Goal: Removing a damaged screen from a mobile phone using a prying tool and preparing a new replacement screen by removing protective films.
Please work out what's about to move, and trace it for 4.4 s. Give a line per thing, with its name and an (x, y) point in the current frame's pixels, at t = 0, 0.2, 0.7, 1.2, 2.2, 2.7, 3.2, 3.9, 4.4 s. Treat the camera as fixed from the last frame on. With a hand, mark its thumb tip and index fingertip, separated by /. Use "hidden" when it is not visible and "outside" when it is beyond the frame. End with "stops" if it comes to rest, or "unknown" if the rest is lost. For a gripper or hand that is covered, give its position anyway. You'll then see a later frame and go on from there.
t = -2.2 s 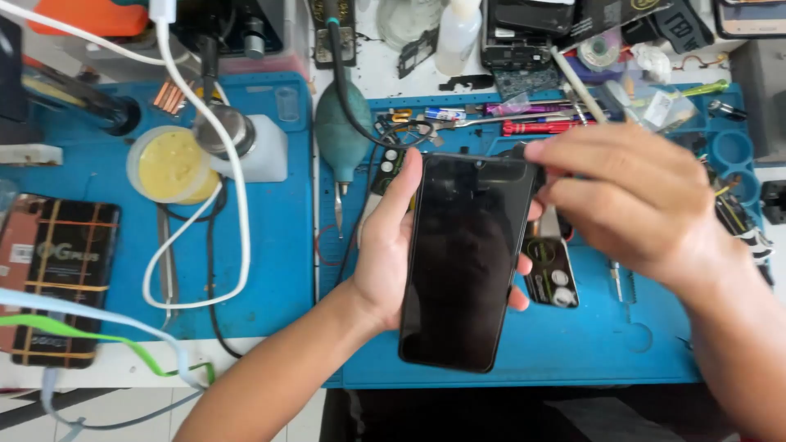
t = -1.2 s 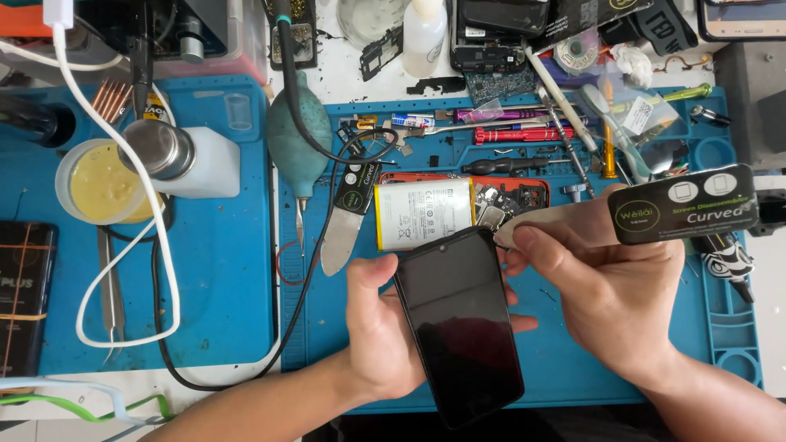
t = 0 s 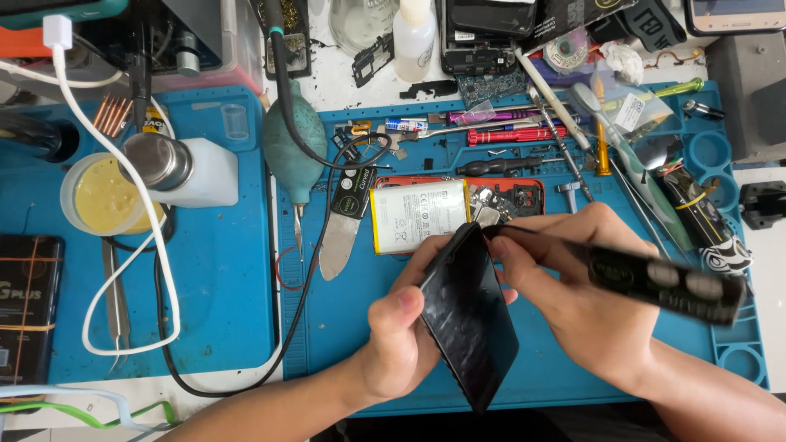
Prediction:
black phone screen assembly: (470, 317) (476, 321) (482, 336) (483, 335) (453, 319) (448, 326) (445, 327) (465, 310) (449, 309)
metal prying blade with black 'Curved' handle: (620, 273) (640, 318) (598, 378) (673, 311) (663, 266) (669, 323) (664, 338) (682, 345) (666, 370)
left hand: (415, 288)/(477, 248) (416, 330)/(492, 261) (436, 394)/(498, 283) (407, 375)/(503, 265) (382, 276)/(500, 257) (384, 309)/(498, 318) (377, 304)/(491, 323) (516, 348)/(465, 267) (507, 325)/(478, 315)
right hand: (502, 242)/(531, 259) (509, 269)/(560, 288) (501, 300)/(570, 325) (527, 279)/(605, 292) (537, 273)/(535, 249) (556, 313)/(551, 296) (558, 325)/(550, 300) (537, 319)/(550, 294) (536, 335)/(543, 314)

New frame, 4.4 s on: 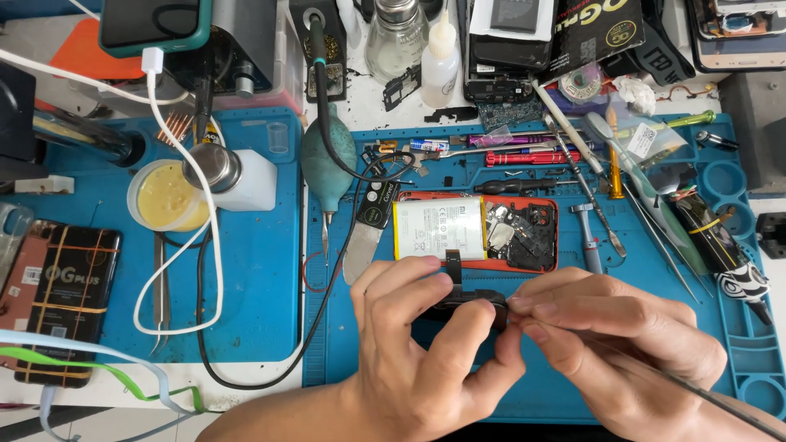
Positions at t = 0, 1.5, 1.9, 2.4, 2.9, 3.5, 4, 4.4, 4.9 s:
black phone screen assembly: (459, 307) (441, 328) (434, 328) (434, 333) (437, 334) (409, 323) (396, 304) (398, 301) (427, 272)
metal prying blade with black 'Curved' handle: (657, 371) (656, 379) (649, 380) (610, 390) (580, 394) (533, 361) (511, 372) (518, 340) (545, 244)
left hand: (511, 324)/(485, 312) (479, 339)/(438, 305) (475, 335)/(432, 303) (478, 334)/(443, 307) (474, 356)/(452, 310) (420, 274)/(383, 269) (392, 239)/(357, 250) (395, 245)/(367, 253) (403, 261)/(392, 186)
right hand: (538, 336)/(545, 317) (522, 343)/(533, 321) (527, 341)/(550, 328) (526, 345)/(526, 308) (483, 347)/(493, 317) (508, 355)/(482, 323) (480, 369)/(465, 338) (496, 344)/(491, 304) (527, 251)/(513, 224)

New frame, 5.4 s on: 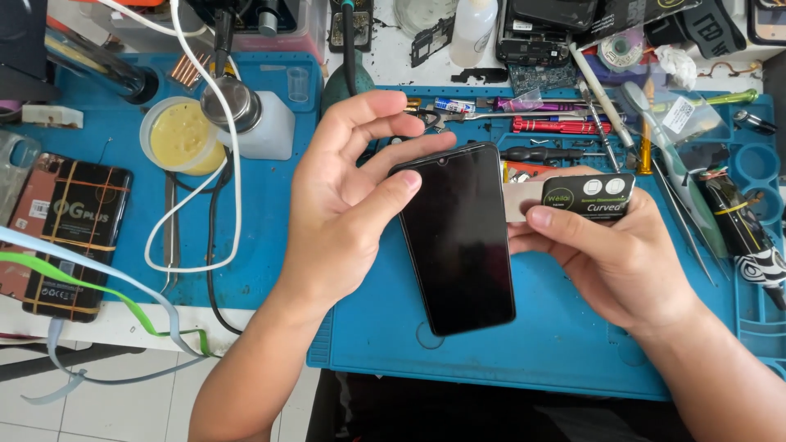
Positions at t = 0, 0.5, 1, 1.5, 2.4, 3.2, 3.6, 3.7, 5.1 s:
black phone screen assembly: (458, 238) (468, 257) (492, 254) (517, 212) (510, 210) (503, 184) (496, 200) (493, 203) (496, 226)
metal prying blade with black 'Curved' handle: (567, 199) (568, 200) (576, 179) (663, 203) (641, 236) (608, 229) (654, 242) (656, 244) (635, 215)
left hand: (416, 174)/(402, 107) (410, 176)/(403, 114) (421, 172)/(407, 120) (457, 419)/(387, 341) (606, 377)/(510, 237) (543, 241)/(472, 85) (536, 243)/(500, 115) (535, 243)/(503, 123) (549, 257)/(513, 168)
right hand: (539, 216)/(534, 187) (543, 215)/(533, 213) (533, 228)/(509, 241) (564, 228)/(574, 187) (547, 232)/(577, 197) (557, 226)/(563, 208) (596, 235)/(599, 211) (594, 236)/(601, 216) (571, 222)/(581, 211)

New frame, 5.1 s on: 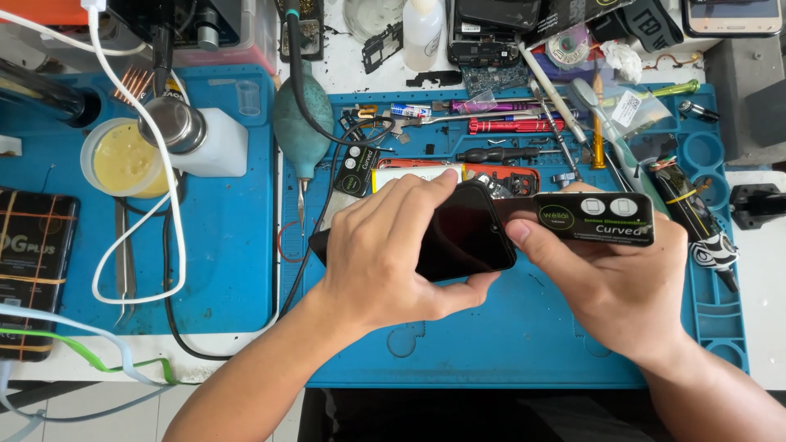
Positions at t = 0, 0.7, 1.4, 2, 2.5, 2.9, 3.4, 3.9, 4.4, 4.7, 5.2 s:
black phone screen assembly: (442, 236) (441, 250) (479, 250) (460, 255) (454, 283) (463, 291) (467, 291) (465, 275) (470, 271) (471, 273) (479, 275)
metal prying blade with black 'Curved' handle: (575, 216) (572, 212) (606, 199) (611, 210) (629, 229) (637, 286) (636, 327) (635, 274) (618, 294) (604, 303) (592, 308)
left hand: (497, 262)/(452, 177) (489, 272)/(470, 192) (510, 272)/(490, 207) (471, 252)/(495, 207) (478, 304)/(516, 205) (493, 313)/(538, 225) (497, 321)/(541, 234) (484, 280)/(536, 227) (477, 280)/(531, 236) (479, 281)/(532, 239) (486, 288)/(532, 247)
right hand: (516, 226)/(526, 215) (516, 225)/(541, 246) (540, 224)/(540, 212) (540, 219)/(542, 211) (553, 246)/(545, 240) (573, 261)/(546, 269) (606, 308)/(549, 277) (556, 252)/(544, 251) (564, 272)/(535, 253) (582, 283)/(527, 261) (542, 299)/(522, 263)

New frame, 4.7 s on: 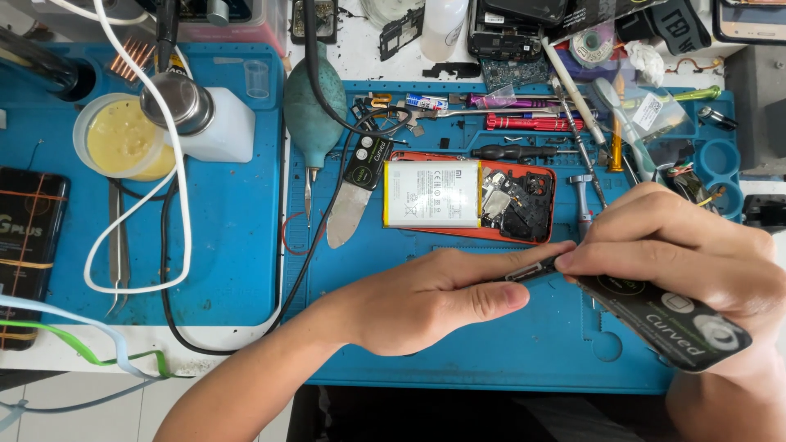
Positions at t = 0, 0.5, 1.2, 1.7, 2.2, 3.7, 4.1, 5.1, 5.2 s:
black phone screen assembly: (506, 276) (512, 278) (528, 260) (538, 270) (532, 271) (460, 172) (446, 161) (520, 187) (495, 202)
metal prying blade with black 'Curved' handle: (651, 313) (636, 318) (658, 246) (664, 304) (676, 248) (515, 250) (496, 274) (587, 333) (564, 349)
left hand: (525, 286)/(567, 243) (527, 294)/(564, 250) (513, 257)/(562, 228) (529, 273)/(570, 241) (542, 282)/(585, 227) (508, 232)/(425, 194) (473, 239)/(416, 240) (439, 301)/(380, 49) (405, 266)/(369, 54)
right hand: (631, 292)/(561, 266) (582, 306)/(558, 268) (575, 256)/(579, 244) (650, 299)/(578, 262) (595, 269)/(593, 210) (551, 261)/(541, 242) (504, 257)/(507, 216) (670, 276)/(597, 237) (606, 275)/(576, 254)

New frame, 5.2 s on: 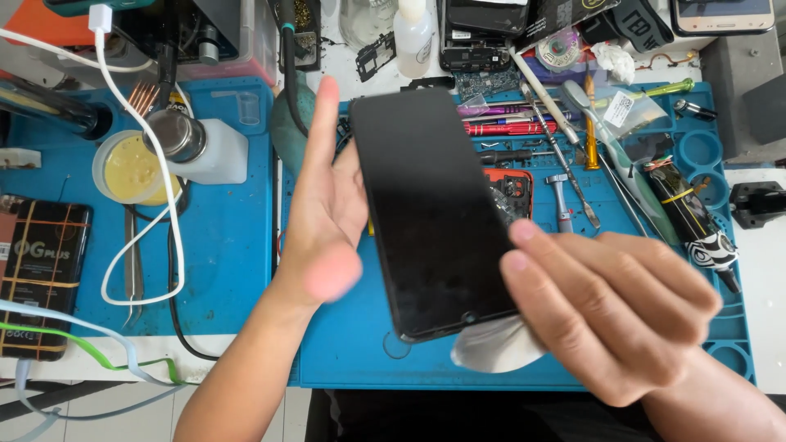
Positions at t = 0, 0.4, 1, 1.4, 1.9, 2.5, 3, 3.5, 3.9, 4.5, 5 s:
black phone screen assembly: (432, 211) (378, 204) (339, 175) (397, 162) (436, 180) (440, 178) (444, 193) (441, 213) (431, 232) (413, 284) (407, 282)
metal prying blade with black 'Curved' handle: (501, 345) (472, 299) (491, 221) (605, 159) (621, 103) (664, 112) (683, 161) (669, 234) (671, 223) (603, 278) (583, 280)
left hand: (332, 272)/(328, 85) (348, 145)/(324, 99) (277, 141)/(234, 110) (299, 146)/(270, 98) (337, 142)/(356, 123) (339, 137)/(356, 122) (404, 205)/(404, 171) (411, 223)/(415, 196) (392, 248)/(397, 219) (370, 296)/(376, 271) (383, 304)/(382, 280)
right hand: (535, 274)/(512, 255) (454, 272)/(428, 266) (459, 266)/(457, 251) (537, 188)/(546, 193) (571, 161)/(579, 161) (600, 151)/(627, 152) (572, 189)/(603, 166) (570, 237)/(575, 210) (588, 233)/(581, 208) (582, 287)/(546, 251) (553, 274)/(528, 249)

